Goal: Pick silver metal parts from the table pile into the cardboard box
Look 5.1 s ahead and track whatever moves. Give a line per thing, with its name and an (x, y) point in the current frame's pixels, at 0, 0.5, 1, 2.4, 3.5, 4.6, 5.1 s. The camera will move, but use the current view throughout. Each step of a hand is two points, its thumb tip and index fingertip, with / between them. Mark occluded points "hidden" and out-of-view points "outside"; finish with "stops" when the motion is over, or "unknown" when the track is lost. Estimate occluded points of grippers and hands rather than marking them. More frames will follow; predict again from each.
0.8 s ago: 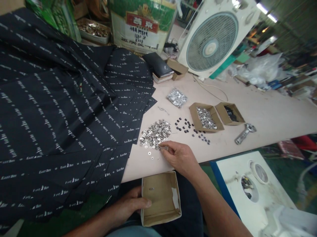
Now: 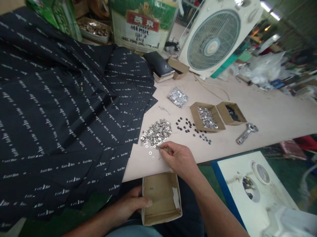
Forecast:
right hand: (162, 151)/(160, 150) (162, 154)/(159, 151) (161, 152)/(158, 152) (156, 152)/(155, 151) (167, 151)/(165, 151) (165, 144)/(166, 149) (159, 146)/(166, 149)

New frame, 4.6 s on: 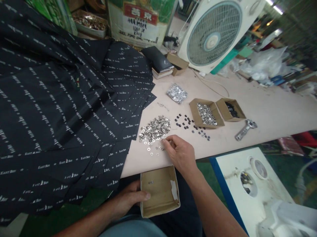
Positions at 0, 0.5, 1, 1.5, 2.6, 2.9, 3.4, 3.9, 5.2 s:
shallow cardboard box with white edges: (159, 192) (160, 191) (157, 191) (157, 192) (157, 193) (157, 194) (157, 192) (158, 194) (144, 193)
left hand: (148, 197)/(156, 184) (148, 198)/(157, 185) (146, 196)/(155, 182) (146, 196)/(154, 181) (146, 196)/(155, 181) (147, 197)/(155, 182) (146, 197)/(154, 183) (147, 198)/(155, 183) (141, 208)/(157, 194)
right hand: (164, 141)/(165, 145) (158, 142)/(165, 145) (156, 153)/(157, 147) (163, 158)/(162, 158) (153, 158)/(152, 157) (156, 159)/(153, 159) (169, 151)/(167, 151) (158, 166)/(161, 167) (131, 162)/(130, 164)

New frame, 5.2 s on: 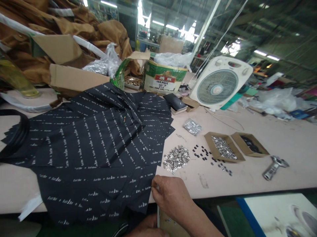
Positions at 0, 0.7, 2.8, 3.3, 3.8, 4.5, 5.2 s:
shallow cardboard box with white edges: (169, 225) (177, 236) hidden hidden (182, 229) (180, 232) (180, 232)
left hand: outside/(182, 230) outside/(177, 225) unknown
right hand: (156, 188)/(155, 190) (162, 189)/(162, 190) (168, 181)/(168, 175) (263, 149)/(256, 156) (219, 148)/(217, 147) (177, 179)/(175, 180) (181, 184)/(180, 180)

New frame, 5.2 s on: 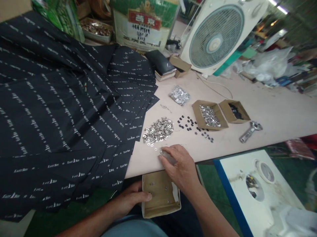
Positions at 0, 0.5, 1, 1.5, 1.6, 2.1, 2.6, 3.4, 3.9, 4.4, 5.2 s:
right hand: (162, 155)/(161, 152) (158, 154)/(158, 148) (161, 156)/(161, 155) (157, 151)/(155, 149) (157, 150)/(156, 152) (155, 145)/(153, 146) (156, 143)/(156, 147) (157, 146)/(154, 142) (152, 147)/(151, 147) (160, 153)/(158, 150) (179, 142)/(175, 143)

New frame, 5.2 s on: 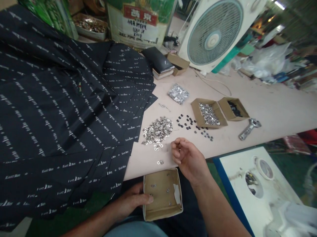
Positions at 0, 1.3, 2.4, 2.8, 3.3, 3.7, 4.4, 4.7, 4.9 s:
right hand: (178, 142)/(175, 143) (176, 145)/(175, 144) (163, 149)/(161, 149) (169, 144)/(170, 147) (145, 146)/(142, 143) (151, 150)/(148, 151) (154, 147)/(153, 146) (149, 147)/(146, 147) (157, 143)/(158, 147)

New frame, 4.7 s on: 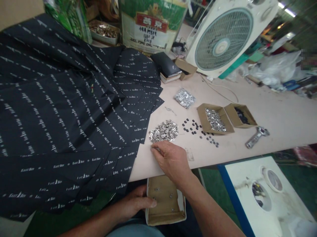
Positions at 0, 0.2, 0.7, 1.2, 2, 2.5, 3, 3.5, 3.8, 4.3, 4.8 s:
right hand: (154, 149)/(151, 150) (163, 147)/(163, 150) (156, 148)/(153, 149) (160, 150)/(158, 145) (161, 151)/(158, 150) (164, 153)/(162, 154) (168, 153)/(165, 153) (166, 153)/(162, 153) (169, 157)/(165, 157) (173, 152)/(172, 153) (177, 149)/(175, 149)

